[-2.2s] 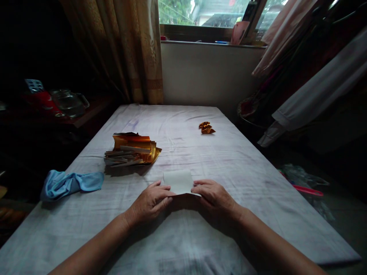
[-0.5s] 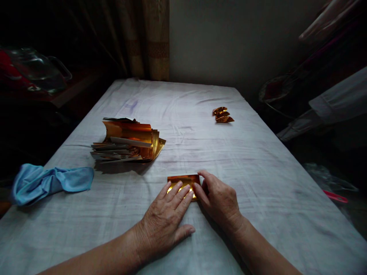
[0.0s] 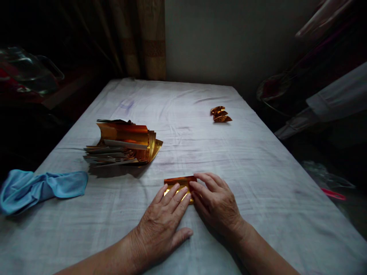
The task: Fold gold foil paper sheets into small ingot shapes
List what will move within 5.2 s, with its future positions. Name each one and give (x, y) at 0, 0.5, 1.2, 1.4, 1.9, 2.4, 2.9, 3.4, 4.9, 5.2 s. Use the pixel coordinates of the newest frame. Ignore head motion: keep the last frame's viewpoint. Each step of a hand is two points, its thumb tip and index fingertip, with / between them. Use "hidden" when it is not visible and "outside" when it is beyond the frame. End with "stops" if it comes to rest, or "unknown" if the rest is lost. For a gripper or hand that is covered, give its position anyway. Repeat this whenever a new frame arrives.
gold foil paper sheet: (181, 187) (181, 188) (182, 189) (182, 190) (181, 189) (181, 190) (182, 190) (182, 191) (186, 193) (185, 192)
left hand: (190, 231)/(193, 197) (189, 229)/(192, 197) (187, 226)/(192, 197) (186, 226)/(192, 197) (185, 223)/(191, 196) (184, 222)/(191, 197) (174, 190)/(177, 181) (171, 182)/(169, 182) (172, 181)/(173, 177) (172, 180)/(173, 176)
right hand: (196, 190)/(191, 183) (195, 192)/(190, 181) (196, 192)/(192, 184) (196, 191)/(192, 180) (194, 192)/(191, 180) (194, 191)/(190, 181) (195, 191)/(189, 183) (195, 189)/(191, 184) (202, 179)/(198, 184) (200, 179)/(197, 184)

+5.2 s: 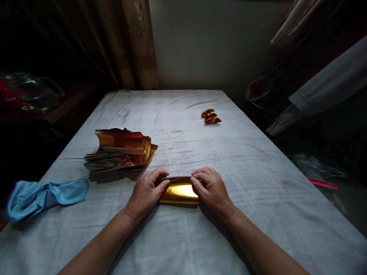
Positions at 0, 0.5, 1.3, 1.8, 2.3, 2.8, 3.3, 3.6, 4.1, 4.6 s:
left hand: (167, 181)/(168, 176) (165, 179)/(169, 175) (174, 188)/(170, 184) (172, 196)/(170, 185) (172, 196)/(171, 184) (172, 196)/(171, 185) (179, 196)/(172, 182) (170, 197)/(169, 182) (158, 196)/(164, 182) (178, 217)/(181, 195)
right hand: (193, 177)/(191, 182) (191, 176)/(190, 180) (191, 182)/(186, 179) (178, 220)/(175, 198) (190, 220)/(189, 200) (186, 206)/(182, 185) (181, 213)/(181, 185) (181, 214)/(181, 185) (182, 213)/(181, 185) (185, 212)/(183, 186)

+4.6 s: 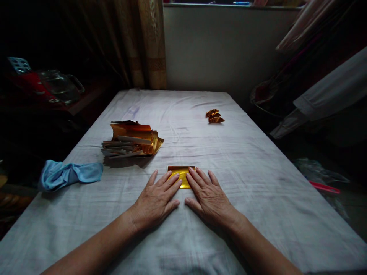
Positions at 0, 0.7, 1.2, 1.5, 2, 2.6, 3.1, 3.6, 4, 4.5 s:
left hand: (180, 200)/(183, 182) (176, 184)/(173, 188) (172, 180)/(168, 184) (171, 175)/(167, 181) (172, 176)/(166, 180) (171, 175)/(165, 180) (172, 174)/(164, 179) (174, 178)/(176, 180) (176, 188)/(182, 180) (178, 192)/(182, 180)
right hand: (186, 198)/(186, 175) (192, 188)/(189, 184) (195, 180)/(195, 184) (194, 177)/(197, 182) (194, 176)/(198, 182) (194, 176)/(198, 182) (194, 176)/(198, 181) (193, 177)/(194, 177) (190, 175)/(194, 177) (198, 176)/(198, 176)

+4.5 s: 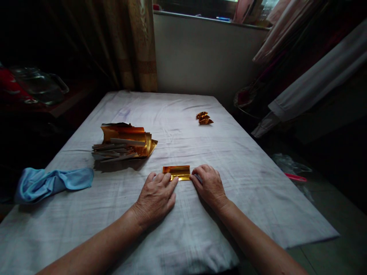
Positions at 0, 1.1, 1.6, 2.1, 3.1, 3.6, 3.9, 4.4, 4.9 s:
left hand: (174, 192)/(177, 180) (162, 195)/(166, 182) (161, 191)/(166, 182) (159, 188)/(163, 180) (164, 170)/(163, 172) (159, 169)/(161, 162) (161, 166)/(163, 158) (168, 173)/(171, 166) (188, 189)/(187, 172)
right hand: (192, 175)/(192, 175) (172, 199)/(171, 177) (190, 188)/(186, 174) (187, 172)/(184, 172) (194, 166)/(194, 166) (195, 176)/(191, 163) (195, 181)/(190, 160) (197, 177)/(192, 162) (196, 177)/(192, 160)

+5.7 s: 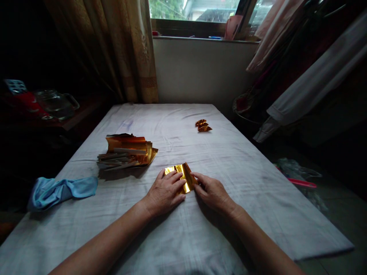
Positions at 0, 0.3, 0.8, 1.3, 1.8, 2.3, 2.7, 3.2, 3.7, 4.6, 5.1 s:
gold foil paper sheet: (180, 177) (183, 177) (182, 172) (186, 171) (188, 173) (188, 181) (189, 180) (187, 177) stops
left hand: (185, 197)/(187, 182) (177, 197)/(181, 178) (181, 199)/(185, 176) (183, 189)/(186, 179) (181, 187)/(183, 180) (179, 190)/(181, 178) (186, 200)/(186, 187) (180, 192)/(180, 194) (179, 190)/(177, 194) (193, 209)/(194, 189) (192, 208)/(193, 189)
right hand: (196, 185)/(188, 174) (199, 179)/(191, 172) (198, 177)/(192, 173) (189, 191)/(184, 191) (199, 182)/(196, 183) (201, 200)/(197, 202) (198, 197)/(196, 200) (199, 186)/(199, 188) (199, 179)/(200, 178) (200, 176)/(200, 176) (200, 178)/(200, 175)

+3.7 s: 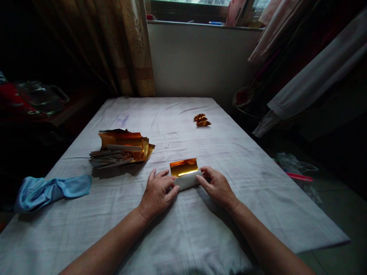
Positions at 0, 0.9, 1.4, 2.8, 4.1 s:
left hand: (176, 188)/(174, 192) (191, 207)/(192, 187) (190, 206)/(191, 187) (191, 206)/(191, 186) (188, 204)/(190, 186)

